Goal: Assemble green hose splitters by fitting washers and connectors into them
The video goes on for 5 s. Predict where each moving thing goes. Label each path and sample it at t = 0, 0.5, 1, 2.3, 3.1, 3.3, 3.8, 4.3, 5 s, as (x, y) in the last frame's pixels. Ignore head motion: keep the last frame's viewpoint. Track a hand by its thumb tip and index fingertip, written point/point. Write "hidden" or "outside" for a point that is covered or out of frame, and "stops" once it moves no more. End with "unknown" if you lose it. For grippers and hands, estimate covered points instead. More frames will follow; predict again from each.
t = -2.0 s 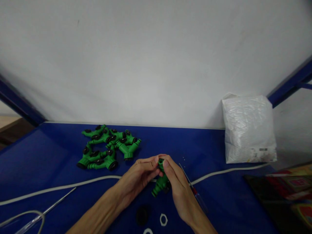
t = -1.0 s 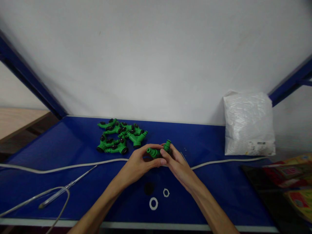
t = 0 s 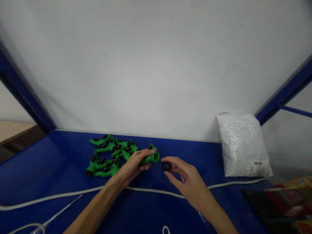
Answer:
green Y-shaped hose splitter: (151, 157) (153, 162) (153, 166) (151, 167) (152, 167) (151, 167) (154, 167) (155, 165) (154, 165)
black threaded connector: (167, 166) (161, 162) (163, 167) (159, 168) (159, 167) (159, 167) (161, 169) stops
left hand: (155, 150)/(157, 156) (157, 154)/(156, 159) (158, 158)/(156, 167) (155, 159)/(154, 167) (156, 159)/(153, 167) (156, 158)/(153, 167) (158, 160)/(158, 165) (157, 153)/(161, 162) (157, 153)/(160, 163)
right hand: (166, 172)/(160, 162) (161, 166)/(161, 159) (158, 171)/(162, 167) (160, 176)/(156, 161) (161, 173)/(160, 164) (161, 173)/(158, 160) (159, 174)/(158, 166) (159, 173)/(162, 170) (158, 173)/(160, 170)

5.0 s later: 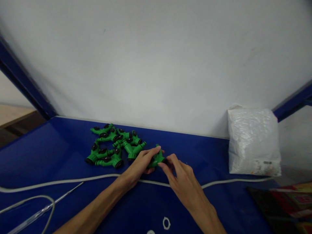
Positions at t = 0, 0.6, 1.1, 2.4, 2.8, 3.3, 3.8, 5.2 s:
black threaded connector: (165, 162) (162, 162) (163, 161) (161, 157) (161, 157) (163, 157) (175, 161) (180, 160)
round white washer: (151, 232) (151, 232) (151, 232) (151, 232) (151, 232) (151, 232) (151, 232) (164, 157)
left hand: (161, 146)/(164, 156) (159, 146)/(162, 159) (160, 146)/(160, 158) (160, 148)/(159, 156) (161, 148)/(159, 157) (161, 149)/(160, 157) (160, 149)/(160, 157) (162, 147)/(159, 148)
right hand: (161, 167)/(163, 163) (161, 170)/(157, 157) (161, 167)/(162, 156) (164, 165)/(162, 151) (159, 166)/(159, 151) (161, 165)/(165, 146) (171, 163)/(172, 160) (164, 155)/(167, 160)

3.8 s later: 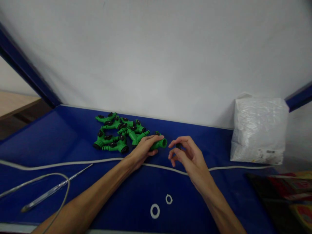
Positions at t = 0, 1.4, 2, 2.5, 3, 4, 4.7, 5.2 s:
black threaded connector: (179, 147) (183, 147) (182, 149) (180, 152) (180, 152) (181, 152) (181, 153) (186, 153)
round white washer: (155, 211) (168, 143) (168, 144) (166, 145) (166, 144) hidden (165, 142) (168, 142)
left hand: (164, 136)/(163, 144) (166, 135)/(162, 136) (164, 143)/(166, 138) (163, 146)/(164, 137) (162, 145)/(165, 137) (166, 143)/(165, 135) (162, 143)/(162, 134) (168, 144)/(168, 138)
right hand: (175, 149)/(176, 146) (168, 142)/(170, 147) (168, 142)/(165, 141) (166, 143)/(162, 143) (165, 143)/(163, 143) (168, 143)/(164, 143) (167, 145)/(161, 139) (170, 146)/(164, 138)

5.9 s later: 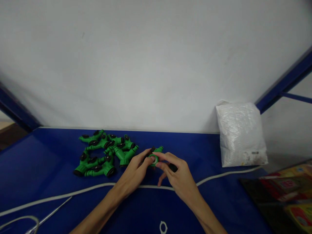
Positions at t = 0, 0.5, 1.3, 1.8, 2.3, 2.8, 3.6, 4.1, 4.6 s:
black threaded connector: (173, 168) (171, 167) (171, 154) (161, 156) (160, 160) (155, 159) (159, 162) (158, 164) (158, 165)
left hand: (154, 156)/(158, 150) (151, 157)/(159, 157) (152, 148)/(158, 153) (154, 152)/(156, 150) (153, 153)/(153, 150) (150, 152)/(152, 154) (154, 154)/(154, 152) (151, 149)/(156, 153) (152, 150)/(154, 151)
right hand: (156, 163)/(152, 154) (154, 163)/(151, 155) (166, 156)/(166, 152) (165, 163)/(150, 156) (154, 163)/(164, 166) (160, 165)/(160, 153) (156, 167)/(159, 166) (156, 167)/(156, 166) (156, 168)/(158, 168)

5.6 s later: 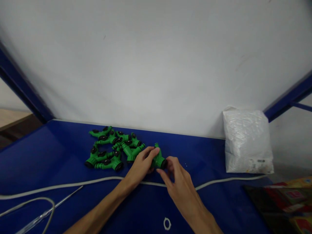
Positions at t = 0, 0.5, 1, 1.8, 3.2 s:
black threaded connector: (164, 164) (164, 168) (159, 158) stops
white hexagonal washer: (167, 224) (167, 224) (169, 226) (159, 160) (160, 159)
left hand: (160, 148)/(160, 152) (161, 151)/(161, 150) (156, 146)/(160, 147) (155, 146)/(157, 150) (159, 157)/(161, 144)
right hand: (161, 168)/(162, 164) (170, 159)/(166, 173) (169, 227)/(164, 231) (158, 158)/(161, 154) (161, 158)/(162, 158)

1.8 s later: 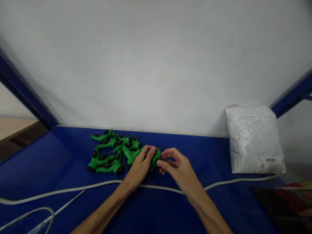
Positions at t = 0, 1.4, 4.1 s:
left hand: (155, 148)/(158, 152) (159, 159)/(161, 146) (160, 167)/(160, 148)
right hand: (157, 161)/(162, 157) (161, 161)/(163, 160) (279, 226)/(247, 199)

